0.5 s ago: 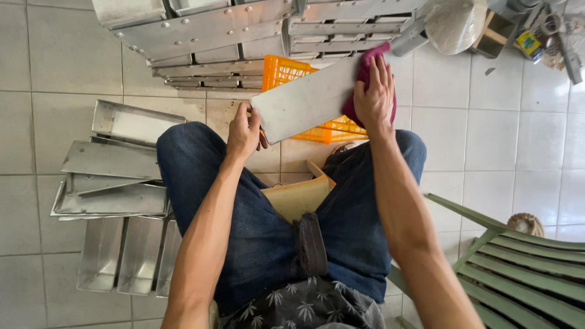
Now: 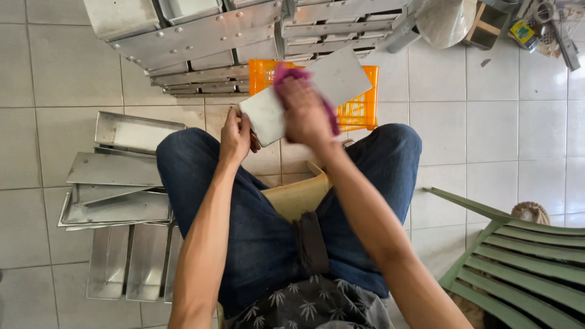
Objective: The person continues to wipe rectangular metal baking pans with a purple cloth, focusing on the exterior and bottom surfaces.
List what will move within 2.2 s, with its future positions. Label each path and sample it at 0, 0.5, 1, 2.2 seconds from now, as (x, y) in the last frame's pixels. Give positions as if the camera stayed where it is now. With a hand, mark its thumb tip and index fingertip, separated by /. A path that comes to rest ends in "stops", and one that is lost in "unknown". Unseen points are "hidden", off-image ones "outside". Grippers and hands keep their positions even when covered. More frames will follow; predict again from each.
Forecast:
flat rectangular metal pan lid: (307, 96) (323, 97) (306, 89) (297, 106)
purple cloth: (302, 99) (395, 96) (376, 85) (343, 71)
right hand: (287, 113)/(277, 85) (405, 97)/(415, 77) (384, 89)/(395, 61) (329, 82)/(334, 56)

